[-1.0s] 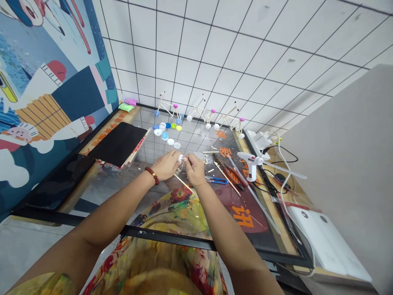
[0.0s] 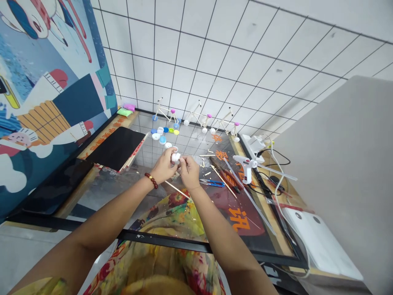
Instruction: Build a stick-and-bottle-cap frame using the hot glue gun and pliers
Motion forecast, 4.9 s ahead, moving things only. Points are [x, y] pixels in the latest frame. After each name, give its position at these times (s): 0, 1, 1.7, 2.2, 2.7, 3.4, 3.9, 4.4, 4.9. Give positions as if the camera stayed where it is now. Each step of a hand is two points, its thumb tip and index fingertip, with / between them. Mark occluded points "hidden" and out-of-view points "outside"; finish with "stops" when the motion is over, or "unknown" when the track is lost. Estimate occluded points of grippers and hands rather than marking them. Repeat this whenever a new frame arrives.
short wooden stick: hidden [182, 156] [175, 160] [184, 157] [174, 161] [173, 160] [172, 159] hidden hidden
left hand: [178, 164]/[177, 151] [180, 159]/[178, 153] [180, 163]/[182, 156] [182, 161]/[179, 155] [181, 165]/[179, 160] [183, 165]/[178, 160] [178, 164]/[177, 156] [176, 167]/[183, 161] [177, 155]/[177, 150]
right hand: [182, 159]/[179, 162] [181, 160]/[182, 155] [185, 159]/[184, 164] [190, 154]/[186, 160] [183, 157]/[179, 159] [183, 158]/[180, 158] [183, 158]/[182, 162] [182, 159]/[182, 169] [173, 164]/[176, 167]

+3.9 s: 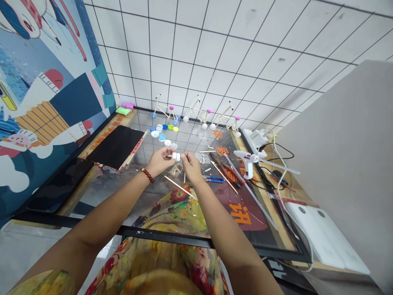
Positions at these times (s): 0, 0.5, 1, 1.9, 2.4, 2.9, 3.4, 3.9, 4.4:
white bottle cap: [178, 157] [178, 159] [176, 151] [172, 159] [172, 161] [169, 157] [178, 155] [175, 153] [178, 154]
short wooden stick: [171, 156] hidden hidden hidden hidden hidden [175, 154] [178, 154] [181, 155]
left hand: [177, 161]/[176, 153] [175, 164]/[182, 158] [176, 152]/[176, 147] [170, 150]/[173, 156] [172, 153]/[167, 161] [171, 146]/[164, 158] [177, 159]/[176, 149] [177, 160]/[175, 150] [175, 154]/[173, 152]
right hand: [182, 155]/[181, 159] [181, 156]/[182, 165] [171, 161]/[175, 164] [172, 162]/[173, 172] [172, 160]/[174, 172] [171, 160]/[171, 166] [180, 158]/[176, 162] [177, 161]/[176, 156] [175, 161]/[178, 151]

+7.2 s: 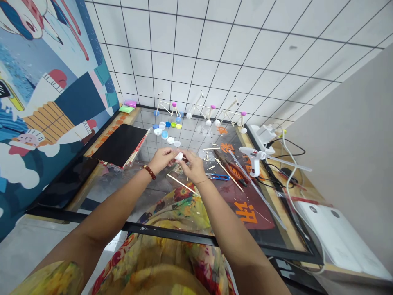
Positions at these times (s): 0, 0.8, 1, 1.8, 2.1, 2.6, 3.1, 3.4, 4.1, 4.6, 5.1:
short wooden stick: hidden [184, 159] [174, 154] [174, 153] [176, 150] [183, 153] hidden hidden hidden hidden hidden
left hand: [181, 151]/[177, 158] [182, 159]/[181, 152] [181, 161]/[180, 152] [182, 156]/[181, 148] [182, 156]/[180, 148] [183, 158]/[182, 151] [182, 159]/[185, 153] [182, 159]/[186, 154] [178, 151]/[183, 145] [180, 152]/[180, 150] [180, 154]/[184, 148]
right hand: [178, 160]/[177, 153] [179, 160]/[178, 153] [178, 160]/[178, 152] [186, 153]/[181, 152] [187, 152]/[183, 152] [187, 152]/[183, 154] [187, 156]/[182, 159] [186, 157]/[181, 159] [186, 153]/[183, 145] [182, 158]/[185, 152] [182, 157]/[181, 151]

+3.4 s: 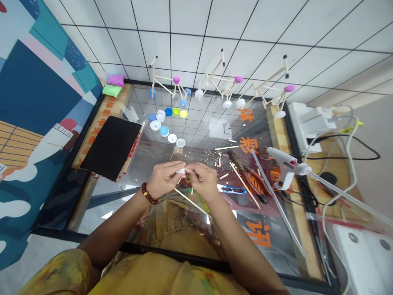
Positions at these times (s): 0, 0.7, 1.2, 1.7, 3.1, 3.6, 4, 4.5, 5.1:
short wooden stick: hidden hidden hidden hidden [175, 166] [172, 171] [180, 174] [179, 170] [183, 166]
left hand: [184, 172]/[189, 166] [178, 168]/[185, 158] [181, 169]/[182, 161] [181, 171]/[187, 162] [180, 170]/[183, 160] [178, 176]/[183, 169] [178, 179]/[178, 174] [174, 169]/[178, 164] [180, 172]/[183, 158]
right hand: [190, 169]/[183, 172] [188, 169]/[185, 158] [184, 170]/[188, 161] [184, 172]/[183, 161] [184, 170]/[182, 159] [179, 177]/[179, 165] [183, 182]/[183, 176] [185, 175]/[186, 167] [185, 169]/[181, 169]

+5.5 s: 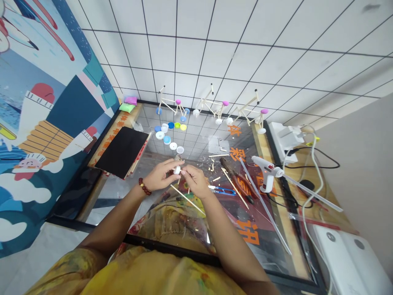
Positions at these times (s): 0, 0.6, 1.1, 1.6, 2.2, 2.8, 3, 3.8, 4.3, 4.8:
white bottle cap: [179, 170] [190, 170] [198, 171] hidden hidden hidden hidden hidden hidden hidden
left hand: [180, 176]/[184, 166] [181, 172]/[184, 166] [183, 172]/[180, 162] [185, 175]/[185, 166] [184, 169]/[186, 167] [185, 172]/[185, 168] [185, 173]/[184, 168] [182, 172]/[182, 171] stops
right hand: [182, 171]/[181, 177] [184, 170]/[182, 177] [203, 157]/[197, 158] [185, 169]/[182, 172] [186, 170]/[181, 171] [187, 172]/[181, 174] stops

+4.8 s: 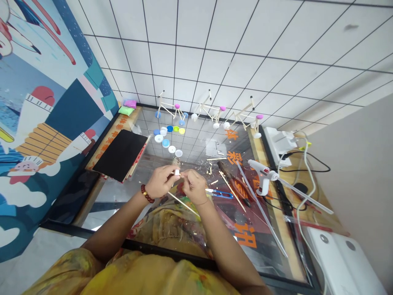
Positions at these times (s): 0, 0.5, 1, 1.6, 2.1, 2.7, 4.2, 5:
short wooden stick: [181, 174] hidden hidden hidden hidden [179, 165] [181, 168] [182, 168]
left hand: [179, 176]/[180, 172] [177, 177]/[180, 172] [176, 176]/[184, 171] [178, 175]/[182, 170] [179, 171]/[181, 171] [178, 168]/[177, 162] [181, 171]/[179, 165] [179, 171]/[179, 165]
right hand: [185, 177]/[180, 179] [185, 175]/[181, 179] [181, 174]/[181, 180] [187, 177]/[179, 175] [186, 176]/[179, 174] [192, 172]/[189, 164] [189, 169]/[186, 168] [192, 170]/[190, 162]

